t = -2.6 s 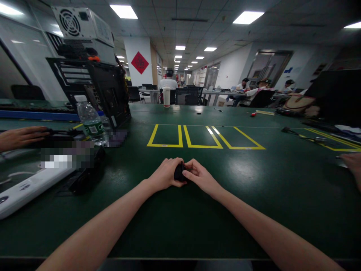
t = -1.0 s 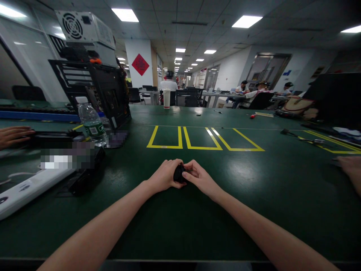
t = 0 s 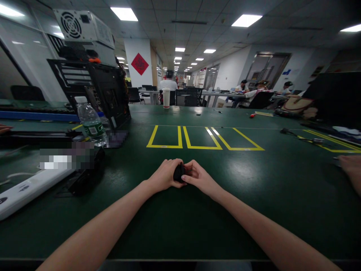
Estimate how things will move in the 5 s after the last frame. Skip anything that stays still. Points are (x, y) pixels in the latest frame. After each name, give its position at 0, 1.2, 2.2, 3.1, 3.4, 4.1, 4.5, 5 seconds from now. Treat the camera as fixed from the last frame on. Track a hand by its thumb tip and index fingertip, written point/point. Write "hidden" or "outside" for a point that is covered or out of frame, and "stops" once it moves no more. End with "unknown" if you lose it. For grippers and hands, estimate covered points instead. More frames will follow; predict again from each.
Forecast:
black computer mouse: (179, 174) (178, 174) (179, 184) (178, 192) (178, 193) (178, 193) (178, 195) (178, 190)
left hand: (185, 185)/(185, 166) (184, 186)/(185, 167) (183, 195)/(185, 173) (183, 203)/(183, 179) (183, 203)/(183, 180) (184, 205)/(183, 181) (184, 205)/(183, 180) (183, 202)/(183, 179)
right hand: (184, 177)/(184, 170) (184, 180)/(184, 170) (184, 183)/(184, 178) (182, 194)/(183, 186) (183, 195)/(184, 187) (184, 193)/(183, 186) (183, 199)/(184, 189) (181, 190)/(178, 184)

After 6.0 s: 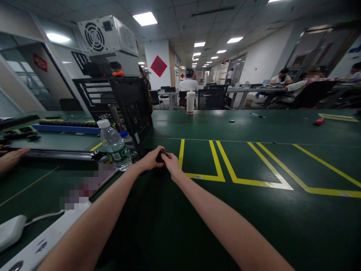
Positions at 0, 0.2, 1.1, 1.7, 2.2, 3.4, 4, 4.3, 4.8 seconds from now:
black computer mouse: (160, 157) (186, 161) outside outside outside outside outside outside outside
left hand: (164, 165)/(166, 152) (189, 172)/(191, 155) outside outside outside outside outside stops
right hand: (162, 154)/(163, 153) (189, 160)/(186, 158) outside outside outside outside outside outside outside

